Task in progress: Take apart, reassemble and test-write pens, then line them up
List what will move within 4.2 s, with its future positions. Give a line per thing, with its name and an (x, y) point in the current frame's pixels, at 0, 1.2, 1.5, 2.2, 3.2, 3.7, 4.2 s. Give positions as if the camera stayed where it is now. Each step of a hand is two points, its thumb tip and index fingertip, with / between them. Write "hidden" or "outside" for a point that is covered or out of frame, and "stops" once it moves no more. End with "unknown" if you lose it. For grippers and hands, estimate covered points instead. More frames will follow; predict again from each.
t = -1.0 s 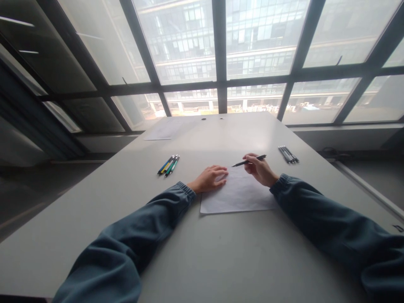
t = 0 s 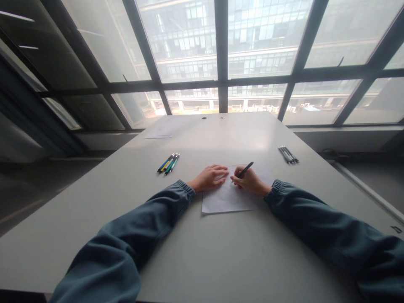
black pen: (243, 172) (239, 170) (239, 169) (238, 166) (259, 155) (277, 160) (277, 161)
left hand: (225, 179)/(230, 175) (228, 181)/(232, 166) (228, 183)/(236, 174) (227, 180)/(233, 178) (226, 176)/(232, 172) (226, 176)/(231, 176) (228, 176)/(231, 178)
right hand: (230, 178)/(236, 178) (241, 173)/(236, 159) (239, 172)/(235, 159) (236, 173)/(232, 162) (258, 160)/(262, 144) (275, 164)/(277, 162) (281, 167)/(284, 166)

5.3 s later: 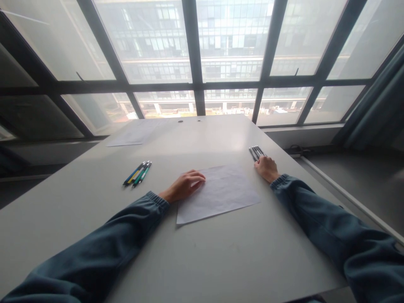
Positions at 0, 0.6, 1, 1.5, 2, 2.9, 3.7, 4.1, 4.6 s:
right hand: (257, 162)/(258, 163) (258, 161)/(261, 162) (259, 161)/(261, 162) (259, 161)/(261, 162) (259, 161)/(260, 162) (259, 161)/(260, 163) (226, 166)/(226, 169) (212, 174)/(210, 175) (213, 178)/(212, 180)

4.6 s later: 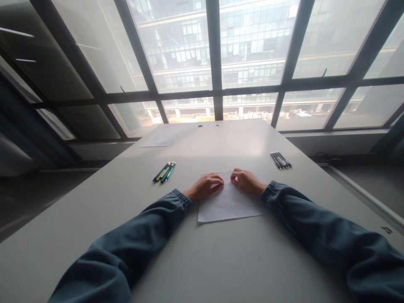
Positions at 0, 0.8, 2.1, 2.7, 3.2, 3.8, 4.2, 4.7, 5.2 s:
green pen with black grip: (166, 173) (166, 173) hidden (205, 171) (219, 171) (224, 167) stops
left hand: (223, 186)/(225, 188) (201, 168)/(201, 170) (173, 171)/(170, 167) (208, 169)/(210, 161) (216, 171)/(215, 169) (212, 169)/(212, 167) (210, 167)/(210, 164) stops
right hand: (234, 180)/(232, 182) (233, 181)/(231, 183) (232, 181)/(231, 183) (233, 180)/(231, 183) (230, 174)/(228, 174) (234, 168)/(232, 165) (238, 164)/(236, 164) stops

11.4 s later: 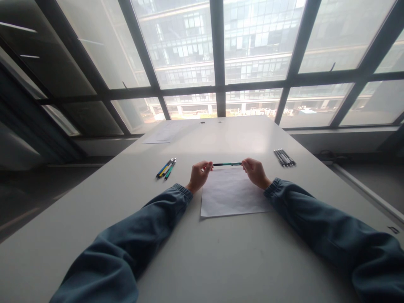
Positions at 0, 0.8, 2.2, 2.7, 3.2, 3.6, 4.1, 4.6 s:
left hand: (212, 163)/(213, 170) (212, 163)/(212, 172) (212, 162)/(212, 174) (212, 163)/(211, 175) (212, 163)/(211, 176) stops

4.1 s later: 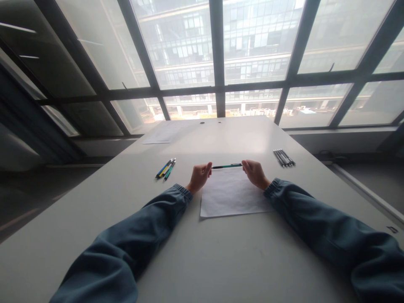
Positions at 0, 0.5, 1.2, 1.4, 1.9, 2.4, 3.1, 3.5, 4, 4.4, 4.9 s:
left hand: (212, 163)/(210, 177) (212, 163)/(209, 178) (214, 164)/(214, 170) (216, 165)/(215, 166) (216, 167)/(216, 163) (216, 166)/(216, 166) (216, 167)/(215, 169) (214, 167)/(213, 175) (214, 165)/(211, 177) (214, 165)/(216, 167) (215, 165)/(215, 166)
right hand: (242, 161)/(246, 172) (243, 161)/(246, 172) (242, 160)/(244, 170) (241, 161)/(241, 164) (238, 165)/(238, 166) (239, 164)/(239, 169) (239, 163)/(243, 172) (238, 165)/(239, 170) (237, 166)/(238, 169) stops

